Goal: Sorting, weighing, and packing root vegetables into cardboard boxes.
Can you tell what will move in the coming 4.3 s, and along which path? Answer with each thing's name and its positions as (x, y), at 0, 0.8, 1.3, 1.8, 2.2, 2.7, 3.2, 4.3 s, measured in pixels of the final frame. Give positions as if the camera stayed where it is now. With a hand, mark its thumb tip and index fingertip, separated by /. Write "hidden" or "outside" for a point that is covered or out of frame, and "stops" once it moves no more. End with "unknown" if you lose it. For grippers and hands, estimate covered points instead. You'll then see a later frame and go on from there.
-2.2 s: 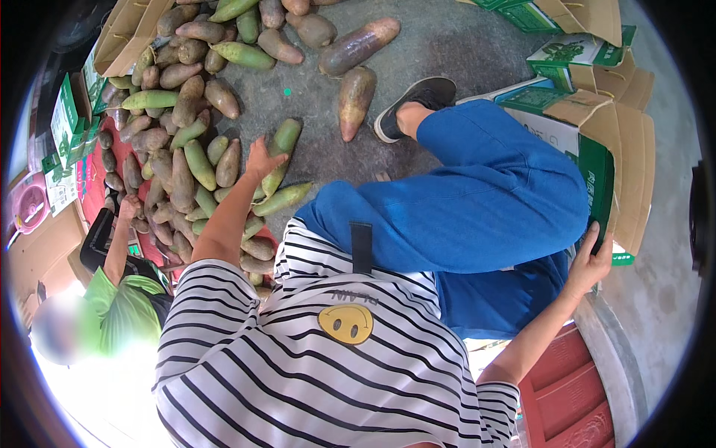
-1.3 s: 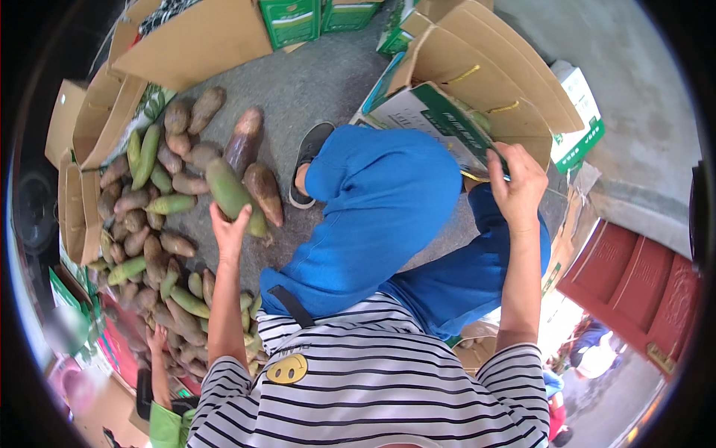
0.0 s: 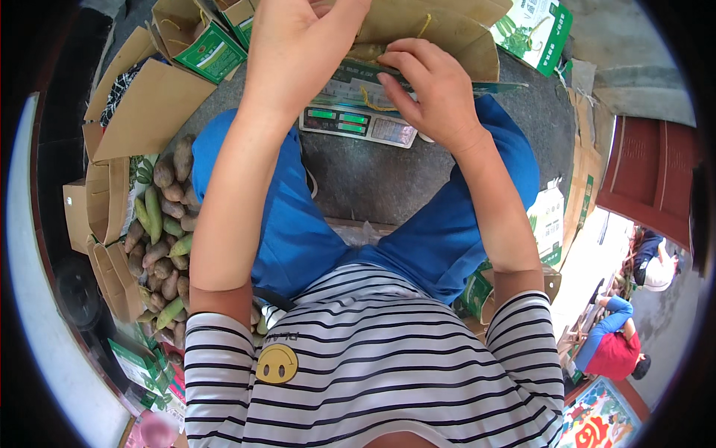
slender green root vegetable: (279, 302) (279, 302) (279, 302) (279, 302) (279, 302) (279, 302) (298, 298) (266, 262)
left hand: outside outside outside (455, 7)/outside (470, 3)/outside (264, 238)/(258, 232) (303, 318)/(297, 311) (275, 263)/(260, 263)
right hand: (387, 78)/(389, 63) (416, 131)/(412, 122) (442, 91)/(441, 71) (446, 84)/(449, 66) (438, 73)/(454, 56) (428, 67)/(437, 61) (439, 59)/(450, 50) (426, 67)/(433, 61)

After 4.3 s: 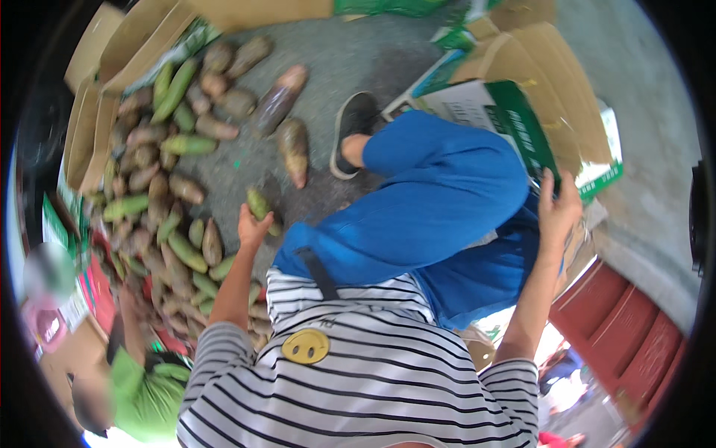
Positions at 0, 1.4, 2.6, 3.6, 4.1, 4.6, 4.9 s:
slender green root vegetable: (262, 209) (531, 144) stops
left hand: (271, 215)/(255, 206) (548, 127)/(550, 98) (552, 167)/(551, 131) (527, 135)/(537, 120) (531, 140)/(535, 129) (521, 152)/(538, 137) (524, 152)/(536, 140)
right hand: (549, 172)/(553, 171) (545, 175)/(554, 172) (592, 202)/(597, 199) (531, 245)/(550, 238) (522, 239)/(546, 231) (519, 235)/(543, 223) (519, 242)/(555, 227)

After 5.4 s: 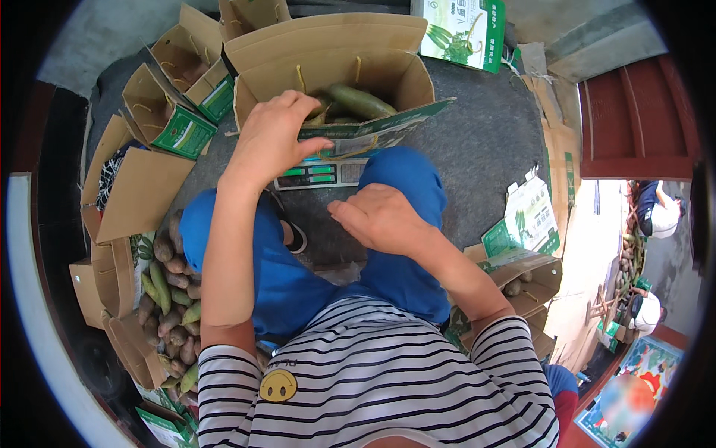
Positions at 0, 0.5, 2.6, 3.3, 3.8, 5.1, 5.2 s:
green and white cardboard box with raised flaps: (333, 90) (333, 90) (333, 90) (332, 100) (332, 106) (333, 99) (333, 99)
left hand: (317, 143)/(314, 107) (216, 69)/(303, 60) (320, 135)/(317, 124) (320, 131)/(321, 118) (331, 127)/(328, 119) (323, 130)/(323, 113) (325, 130)/(325, 112)
right hand: (343, 220)/(338, 211) (347, 210)/(342, 202) (316, 53)/(322, 43) (313, 60)/(321, 50) (330, 56)/(343, 49) (547, 142)/(567, 135) (544, 159)/(567, 156)

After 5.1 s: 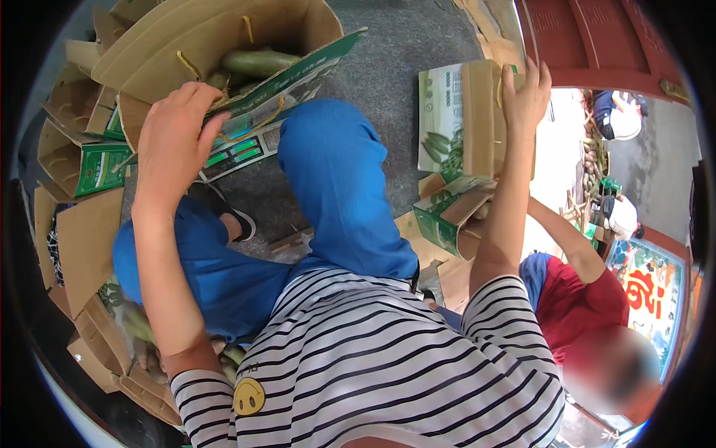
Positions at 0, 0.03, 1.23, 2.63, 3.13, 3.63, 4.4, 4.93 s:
open cardboard box with yellow handles: (468, 121) (472, 123) outside outside outside stops
open cardboard box with yellow handles: (454, 218) (454, 218) (454, 218) (454, 218) (454, 218) (461, 165) (407, 45) (366, 4)
left hand: (216, 117)/(211, 97) (218, 116)/(213, 95) (240, 122)/(219, 85) (256, 143)/(239, 105) (240, 134)/(227, 95) (233, 129)/(221, 92) (241, 129)/(226, 92) (242, 131)/(229, 93)
right hand: (494, 62)/(517, 52) (492, 79)/(518, 74) (390, 18)/(390, 13) outside outside (453, 149)/(487, 140) (429, 83)/(433, 72) (384, 55)/(392, 56)

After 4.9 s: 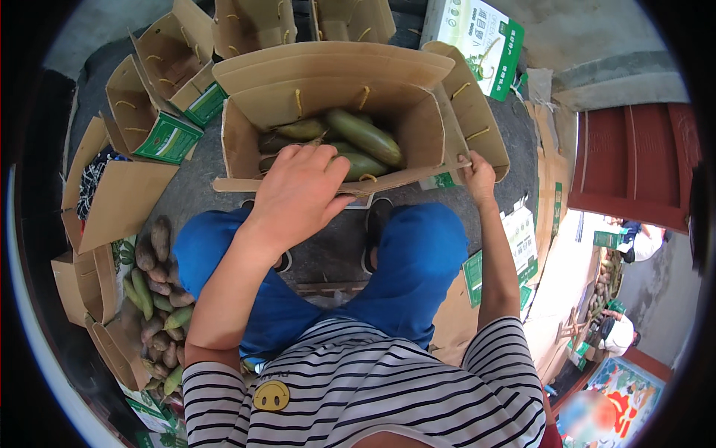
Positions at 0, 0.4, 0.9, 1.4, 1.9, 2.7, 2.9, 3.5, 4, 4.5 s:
open cardboard box with yellow handles: (465, 112) (446, 49) (458, 95) stops
left hand: (341, 202)/(343, 166) (340, 204)/(342, 168) (342, 207)/(344, 172) (340, 199)/(342, 170) (337, 181)/(337, 160) (331, 174)/(328, 163) stops
right hand: (460, 159)/(466, 160) (450, 86)/(455, 89) (454, 75)/(447, 72) (423, 183)/(424, 161) (413, 170)/(417, 160) (401, 170)/(411, 164) (400, 169)/(411, 163) (399, 168)/(408, 149) (400, 168)/(409, 160) (399, 170)/(411, 165)

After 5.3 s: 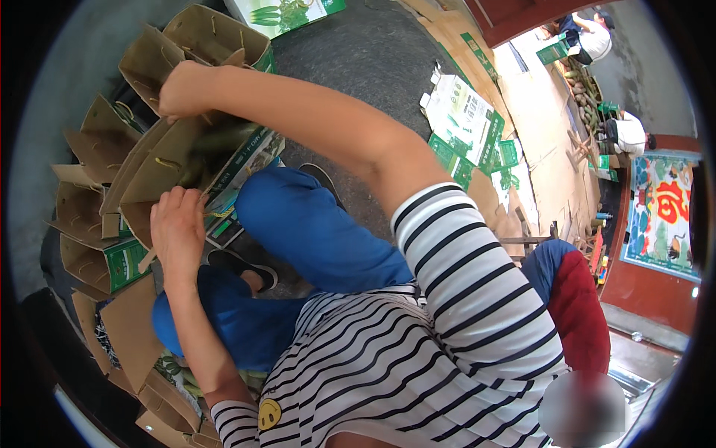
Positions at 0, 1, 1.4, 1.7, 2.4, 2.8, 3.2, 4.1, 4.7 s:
green and white cardboard box with raised flaps: (196, 162) (491, 146) (460, 180) stops
open cardboard box with yellow handles: (222, 43) (222, 43) (222, 43) (222, 43) (222, 43) (215, 59) (236, 64) (271, 109) (152, 213)
left hand: (202, 199)/(197, 199) (275, 142)/(290, 108) (227, 191)/(227, 162) (219, 195)/(215, 172) (225, 204)/(217, 182) (224, 210)/(213, 192) (228, 209)/(217, 193) (246, 205)/(245, 200) (256, 200)/(252, 190)
right hand: (175, 120)/(178, 107) (509, 178)/(505, 192) (473, 162)/(473, 176) (449, 142)/(456, 142) (456, 171)/(464, 171) (258, 87)/(256, 78) (296, 89)/(304, 80) (348, 109)/(348, 98) (226, 167)/(216, 158)

